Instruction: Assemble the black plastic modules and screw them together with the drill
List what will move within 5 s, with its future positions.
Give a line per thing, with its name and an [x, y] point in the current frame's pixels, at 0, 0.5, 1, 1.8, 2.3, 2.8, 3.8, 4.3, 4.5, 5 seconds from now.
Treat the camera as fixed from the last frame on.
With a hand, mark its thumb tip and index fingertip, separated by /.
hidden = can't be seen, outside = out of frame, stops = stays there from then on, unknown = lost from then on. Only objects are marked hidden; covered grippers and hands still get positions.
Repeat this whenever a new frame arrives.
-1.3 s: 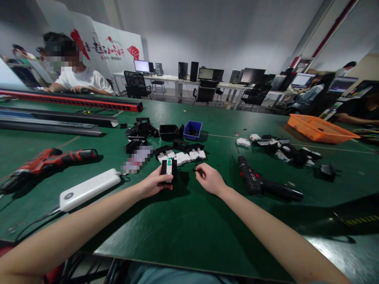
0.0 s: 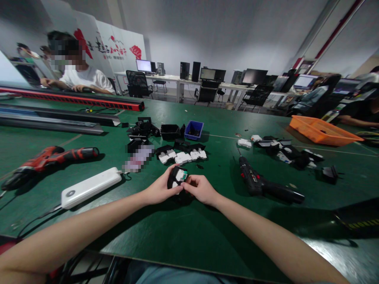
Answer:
black plastic cover: [172, 178] [169, 173] [167, 171] [165, 168] [170, 171] [171, 169] [173, 174] stops
white and black module with green label: [180, 177] [174, 175] [160, 164] [159, 163] [163, 166] [165, 168] [166, 171] stops
left hand: [182, 187]/[180, 164] [174, 182]/[178, 167] [160, 160]/[176, 168] [162, 160]/[176, 168] [163, 161]/[176, 166] [166, 163]/[175, 167] [166, 168]/[177, 170] stops
right hand: [181, 185]/[187, 189] [200, 169]/[202, 174] [217, 164]/[220, 168] [217, 165]/[219, 168] [209, 180]/[214, 186] [209, 182]/[214, 190] [213, 188]/[210, 187] [209, 180]/[210, 182] [210, 179]/[210, 180] [210, 177]/[210, 178]

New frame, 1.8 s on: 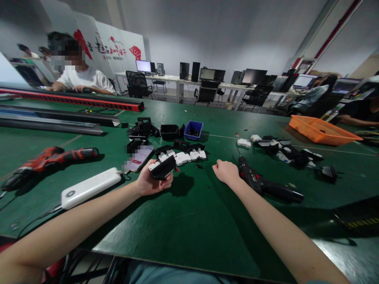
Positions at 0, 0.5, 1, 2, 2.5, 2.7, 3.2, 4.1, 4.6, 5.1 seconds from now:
black plastic cover: [164, 168] [170, 171] [171, 169] [173, 174] [173, 174] [173, 174] [173, 175] [168, 169] [168, 172] [170, 174]
white and black module with green label: [159, 163] [163, 166] [165, 167] [166, 171] [167, 172] [167, 172] [168, 173] [168, 167] [176, 171] [178, 174]
left hand: [161, 160]/[176, 168] [163, 161]/[176, 166] [165, 163]/[175, 167] [166, 168]/[176, 170] [167, 169]/[177, 171] [167, 169]/[177, 171] [167, 170]/[179, 170] [172, 171]/[170, 163] [178, 182]/[174, 162] [180, 184]/[176, 164]
right hand: [217, 165]/[219, 168] [208, 180]/[214, 186] [209, 182]/[213, 189] [213, 188]/[210, 186] [208, 180]/[210, 182] [210, 179]/[209, 180] [210, 176]/[210, 178] [198, 178]/[198, 180] [184, 182]/[184, 183] [184, 182]/[184, 182]

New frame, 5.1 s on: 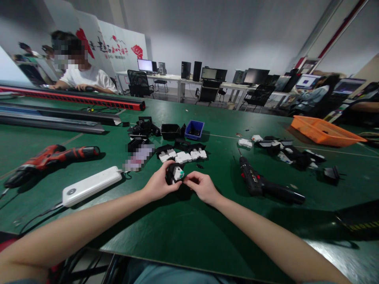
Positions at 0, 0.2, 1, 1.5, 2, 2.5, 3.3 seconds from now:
right hand: [185, 182]/[185, 181] [184, 182]/[185, 181] [183, 182]/[184, 180] [183, 181]/[183, 180] [184, 182]/[183, 180] [191, 180]/[187, 178] [196, 178]/[194, 177]

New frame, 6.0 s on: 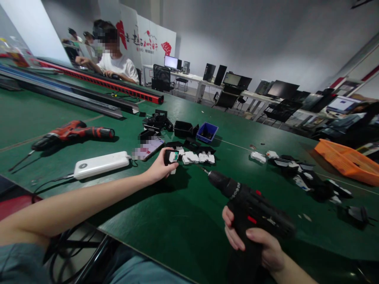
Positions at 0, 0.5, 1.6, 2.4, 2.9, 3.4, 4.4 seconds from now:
black plastic cover: [168, 157] [169, 160] [170, 161] [171, 162] [172, 163] [172, 163] [230, 165]
white and black module with green label: [174, 158] [176, 161] [177, 162] [178, 162] [179, 164] [179, 166] [231, 171]
black cordless drill: [252, 215] [238, 207] [237, 206] [238, 208] [236, 210] [237, 210] [245, 210]
left hand: [179, 163]/[174, 151] [180, 169]/[178, 153] [180, 169]/[180, 154] [180, 171]/[180, 154] [181, 173]/[181, 153] [181, 174]/[180, 153] [228, 175]/[244, 162]
right hand: [248, 230]/[232, 220] [236, 220]/[222, 217] [236, 220]/[222, 217] [237, 221]/[223, 221] [235, 222]/[222, 223] [234, 222]/[225, 226] [236, 221]/[222, 218]

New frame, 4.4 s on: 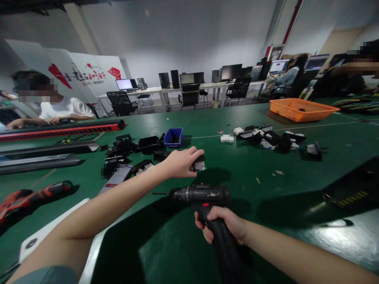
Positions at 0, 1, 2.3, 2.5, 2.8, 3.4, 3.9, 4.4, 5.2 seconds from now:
black plastic cover: [198, 160] [198, 151] stops
black cordless drill: [206, 202] [211, 196] [237, 164] [236, 170] [235, 176] [224, 189] [221, 186] stops
white and black module: [179, 163] [179, 163] [179, 163] [179, 163] [179, 163] [179, 163] [179, 163] [179, 163] [177, 177]
black plastic cover: [177, 156] [177, 156] [177, 156] [177, 156] [177, 156] [177, 156] [177, 156] [177, 156] [173, 173]
left hand: [194, 172]/[204, 153] [178, 182]/[186, 178] [172, 227]/[177, 231] [173, 227]/[178, 230] [171, 233]/[175, 235] [170, 235]/[173, 236] [169, 239]/[171, 239] [168, 242]/[173, 239] [145, 180]/[148, 179]
right hand: [209, 215]/[197, 219] [213, 206]/[201, 211] [237, 174]/[226, 172] unknown

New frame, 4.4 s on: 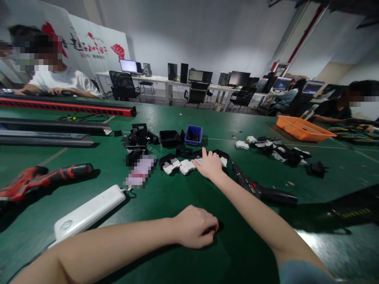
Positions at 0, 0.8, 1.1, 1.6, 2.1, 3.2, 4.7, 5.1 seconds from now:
white and black module: [198, 163] [206, 176] [200, 193] [206, 193] [203, 186] [200, 186] [188, 177] [194, 184]
black plastic cover: [197, 155] [202, 171] [191, 186] [192, 185] [186, 178] [197, 185] [194, 180] [187, 184]
left hand: [212, 235]/[216, 233] [188, 176]/[187, 175] [198, 186]/[195, 175] [194, 181]/[193, 174] [191, 177]/[188, 170] [201, 194]/[200, 172] [196, 184]/[195, 179] [203, 197]/[196, 176]
right hand: [195, 159]/[206, 149] [200, 181]/[205, 165] [196, 201]/[196, 181] [207, 203]/[204, 175] [206, 197]/[207, 174] [201, 201]/[206, 171] [212, 175]/[210, 177] [204, 189]/[204, 190]

